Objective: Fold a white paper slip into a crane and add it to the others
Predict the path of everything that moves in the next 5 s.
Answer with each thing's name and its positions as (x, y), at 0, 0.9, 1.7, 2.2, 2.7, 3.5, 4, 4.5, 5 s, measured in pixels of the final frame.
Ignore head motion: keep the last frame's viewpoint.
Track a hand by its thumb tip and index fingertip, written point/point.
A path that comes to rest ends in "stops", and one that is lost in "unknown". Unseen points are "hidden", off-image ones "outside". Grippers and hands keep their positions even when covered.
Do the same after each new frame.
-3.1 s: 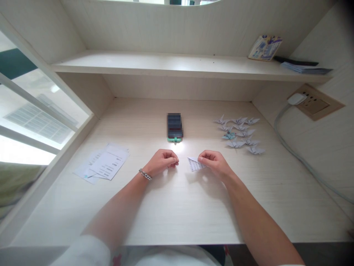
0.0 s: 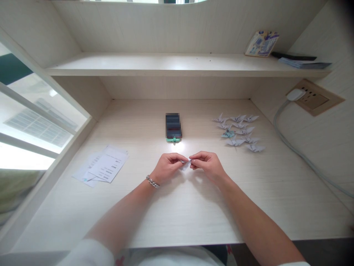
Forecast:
right hand: (192, 162)/(190, 158) (195, 161)/(191, 158) (190, 163)/(188, 164) (191, 162)/(189, 163) (189, 162)/(187, 163) (187, 164)/(188, 167) (188, 163)/(187, 166) (190, 161)/(189, 165) (190, 161)/(190, 165)

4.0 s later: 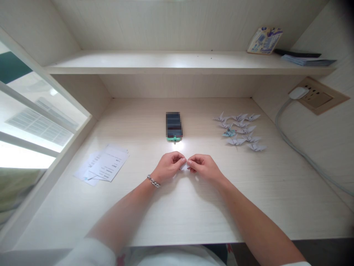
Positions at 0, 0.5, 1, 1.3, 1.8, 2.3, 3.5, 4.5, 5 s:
right hand: (188, 162)/(188, 165) (191, 160)/(190, 164) (191, 160)/(190, 164) (192, 161)/(190, 164) (193, 165)/(190, 168) (191, 163)/(188, 165) (196, 162)/(196, 166) (198, 159)/(197, 162) (198, 158)/(198, 161)

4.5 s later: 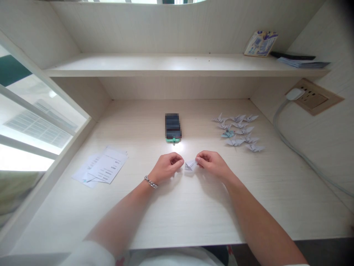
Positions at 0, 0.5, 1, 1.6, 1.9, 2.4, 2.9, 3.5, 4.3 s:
folded white paper slip: (190, 166) (190, 165) (187, 164) (185, 163) (185, 171) (188, 171) (182, 156) (175, 152) (179, 156)
left hand: (182, 162)/(184, 164) (181, 165)/(182, 167) (185, 161)/(186, 164) (182, 160)/(183, 163) (185, 166)/(187, 169) (185, 165)/(186, 167) (180, 155)/(181, 157) (176, 156)/(177, 148) (177, 156)/(179, 157)
right hand: (197, 160)/(196, 163) (197, 159)/(197, 162) (191, 162)/(190, 165) (195, 161)/(194, 162) (190, 165)/(189, 168) (194, 163)/(193, 167) (187, 158)/(185, 156) (179, 158)/(177, 150) (182, 153)/(181, 155)

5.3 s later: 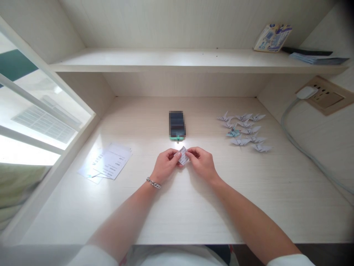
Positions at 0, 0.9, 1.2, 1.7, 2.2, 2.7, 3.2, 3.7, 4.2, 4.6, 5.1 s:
folded white paper slip: (184, 156) (183, 156) (185, 160) (189, 157) (189, 162) (192, 157) (187, 157) (187, 157) (188, 158) stops
left hand: (182, 154)/(183, 155) (181, 158)/(184, 154) (181, 163)/(187, 165) (185, 164)/(185, 152) (186, 168)/(190, 158) (188, 164)/(191, 157) (184, 161)/(185, 161) (180, 160)/(182, 162) (178, 155)/(179, 152) (183, 155)/(187, 153) (181, 165)/(189, 152)
right hand: (189, 153)/(186, 153) (189, 155)/(184, 153) (188, 156)/(186, 156) (189, 159)/(190, 148) (186, 163)/(185, 157) (191, 157)/(191, 156) (191, 158)/(186, 152) (190, 159)/(186, 153) (189, 157)/(186, 154) (188, 155)/(187, 159) (190, 161)/(186, 155)

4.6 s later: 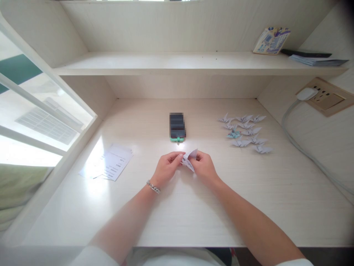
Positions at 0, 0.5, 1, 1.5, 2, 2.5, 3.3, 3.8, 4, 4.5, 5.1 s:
folded white paper slip: (189, 160) (188, 161) (185, 161) (183, 161) (182, 162) (181, 163) (183, 163) stops
left hand: (183, 157)/(187, 154) (181, 167)/(189, 154) (181, 165)/(188, 157) (181, 162)/(182, 157) (181, 156)/(180, 154) (183, 161)/(182, 156) (184, 161)/(185, 155) (184, 162)/(186, 162) (183, 165)/(186, 165) (184, 168)/(186, 170) (184, 166)/(186, 168)
right hand: (188, 157)/(187, 160) (190, 162)/(186, 157) (188, 162)/(183, 157) (190, 159)/(185, 155) (187, 154)/(183, 155) (183, 161)/(181, 156) (187, 160)/(184, 156) (186, 159)/(182, 157) (186, 160)/(182, 158) (187, 159)/(183, 158) (189, 155)/(185, 156)

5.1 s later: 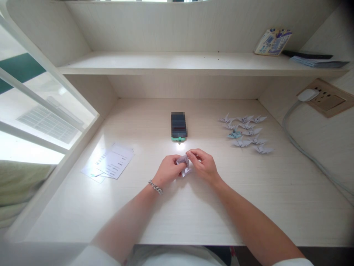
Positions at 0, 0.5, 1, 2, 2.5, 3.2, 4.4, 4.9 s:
folded white paper slip: (185, 164) (183, 161) (184, 160) (183, 160) (183, 162) (185, 161) (190, 159) (190, 159)
left hand: (186, 165)/(188, 168) (183, 160)/(186, 154) (183, 162)/(187, 151) (182, 162)/(185, 157) (183, 162)/(185, 157) (184, 156)/(185, 156) (186, 158)/(189, 157) (186, 158)/(188, 156)

